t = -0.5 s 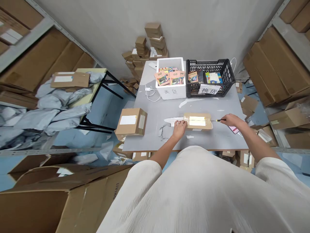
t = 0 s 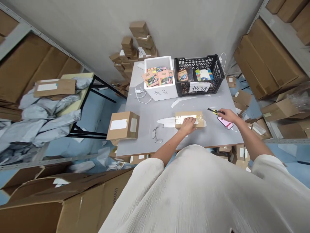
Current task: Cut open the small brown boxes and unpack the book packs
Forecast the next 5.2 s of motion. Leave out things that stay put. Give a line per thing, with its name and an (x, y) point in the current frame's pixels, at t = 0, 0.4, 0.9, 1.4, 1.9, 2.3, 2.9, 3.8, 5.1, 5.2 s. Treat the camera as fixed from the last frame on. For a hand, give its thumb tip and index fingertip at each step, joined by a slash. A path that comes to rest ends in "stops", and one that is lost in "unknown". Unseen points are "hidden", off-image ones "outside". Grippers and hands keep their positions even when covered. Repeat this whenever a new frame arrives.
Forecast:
black and yellow utility knife: (215, 111) (216, 112) (208, 117) (209, 118) (211, 121) stops
left hand: (195, 128)/(196, 120) (194, 127)/(195, 119) (194, 128)/(195, 120) (194, 128)/(195, 120) (194, 128)/(195, 120) (194, 129)/(195, 120) (202, 129)/(202, 120) (201, 128)/(201, 120) (197, 119)/(199, 113) (197, 120)/(199, 113)
right hand: (217, 113)/(217, 115) (218, 114)/(218, 114) (210, 118)/(208, 118) (209, 120)/(211, 123) (211, 123)/(213, 125) (209, 123)/(211, 126) (211, 123)/(212, 126) (213, 125)/(213, 128) (210, 124)/(208, 120) (211, 124)/(209, 120)

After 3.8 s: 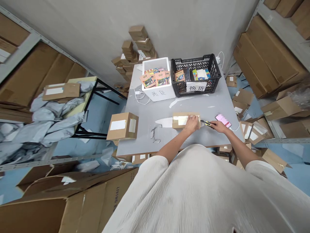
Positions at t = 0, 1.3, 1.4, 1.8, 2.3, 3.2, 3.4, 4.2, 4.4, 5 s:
black and yellow utility knife: (207, 124) (206, 122) (207, 121) (206, 121) (205, 115) (196, 120) (199, 117) (200, 122) (203, 119) (202, 118)
left hand: (198, 128)/(198, 120) (193, 119)/(196, 113) (193, 120)/(196, 113) (193, 120)/(196, 113) (192, 123)/(191, 117) (186, 122)/(185, 117) (192, 120)/(187, 114) (189, 129)/(191, 120) stops
right hand: (209, 125)/(210, 127) (207, 124)/(205, 119) (208, 124)/(206, 119) (207, 123)/(206, 118) (205, 118)/(205, 114) (195, 122)/(195, 120) (198, 120)/(199, 119) (197, 120)/(199, 122) (202, 119)/(204, 122) (202, 119)/(203, 119)

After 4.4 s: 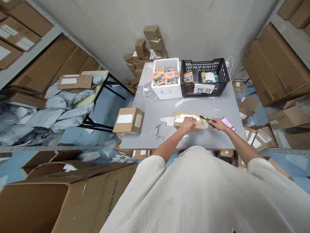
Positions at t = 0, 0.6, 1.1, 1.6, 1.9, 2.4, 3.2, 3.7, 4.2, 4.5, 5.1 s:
black and yellow utility knife: (208, 120) (207, 120) (211, 126) (214, 122) (211, 123) (209, 124) (212, 117) (212, 122) (213, 126) (215, 127) (211, 125)
left hand: (193, 129)/(196, 121) (193, 129)/(196, 122) (193, 130)/(196, 122) (194, 122)/(195, 115) (192, 121)/(196, 115) (193, 121)/(196, 114) (193, 121)/(195, 114) (185, 128)/(182, 118) (185, 128)/(180, 120) (185, 129)/(180, 120) (181, 128)/(180, 121)
right hand: (207, 121)/(209, 124) (207, 120)/(207, 121) (209, 127)/(212, 130) (213, 122)/(213, 124) (210, 125)/(208, 124) (208, 127)/(206, 123) (211, 121)/(211, 117) (211, 127)/(211, 124) (210, 131)/(212, 130) (211, 132)/(214, 130) (211, 127)/(212, 126)

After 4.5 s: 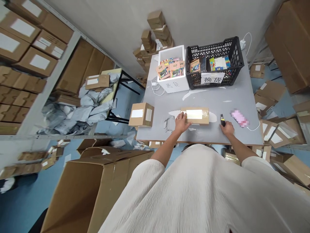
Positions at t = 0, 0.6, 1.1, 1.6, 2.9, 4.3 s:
black and yellow utility knife: (223, 121) (221, 120) (220, 128) stops
left hand: (192, 122)/(186, 113) (188, 121)/(187, 114) (185, 121)/(187, 118) (187, 128)/(187, 124) (187, 126)/(196, 119) (184, 126)/(186, 109)
right hand: (221, 125)/(224, 123) (219, 120)/(221, 119) (209, 112)/(209, 111) (211, 117)/(209, 108) (199, 113)/(204, 107) (215, 116)/(215, 113)

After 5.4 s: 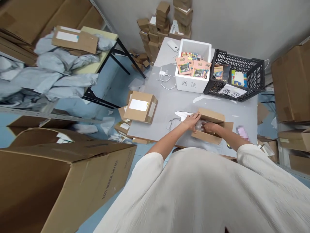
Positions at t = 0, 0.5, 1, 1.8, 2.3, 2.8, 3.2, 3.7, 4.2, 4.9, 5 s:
small brown cardboard box: (209, 126) (209, 127) (208, 126) (205, 125) (203, 124) (205, 124) (207, 124) (207, 112) (183, 103) (181, 100) (181, 99)
translucent white wrapping sleeve: (201, 126) (201, 125) (208, 125) (237, 122) (231, 128) (233, 130) stops
yellow and blue book pack: hidden hidden hidden (231, 120) (225, 126) stops
left hand: (197, 135)/(203, 114) (197, 135)/(202, 113) (197, 134)/(202, 113) (195, 133)/(201, 113) (193, 132)/(200, 113) (192, 131)/(198, 117) (195, 130)/(195, 131) (190, 118)/(194, 119) (181, 115)/(183, 112) (200, 120)/(202, 116) (205, 123)/(207, 119)
right hand: (204, 130)/(202, 129) (203, 129)/(202, 129) (211, 127)/(209, 128) (237, 123)/(237, 124) (229, 128)/(230, 132) (220, 128)/(221, 126) (220, 128)/(220, 132) (221, 117)/(221, 122) (197, 105)/(197, 108) (218, 122)/(216, 121) (223, 126)/(221, 124)

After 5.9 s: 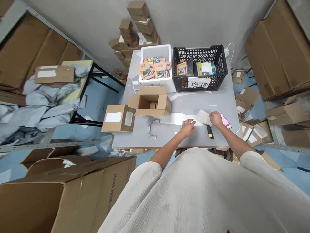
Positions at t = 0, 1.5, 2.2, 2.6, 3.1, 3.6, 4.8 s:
translucent white wrapping sleeve: (204, 117) (154, 99) (145, 102) (149, 103) stops
yellow and blue book pack: (204, 117) (197, 120) (197, 120) (199, 117) (202, 116) (200, 115) (189, 122)
left hand: (194, 127)/(196, 122) (154, 106)/(156, 103) (152, 107)/(155, 101) (174, 111)/(179, 107) (188, 121)/(192, 119) (191, 124)/(194, 122) (186, 122)/(186, 124)
right hand: (211, 116)/(209, 116) (161, 106)/(158, 103) (169, 110)/(167, 106) (194, 117)/(192, 114) (205, 123)/(203, 120) (205, 122)/(204, 117) (191, 119)/(192, 123)

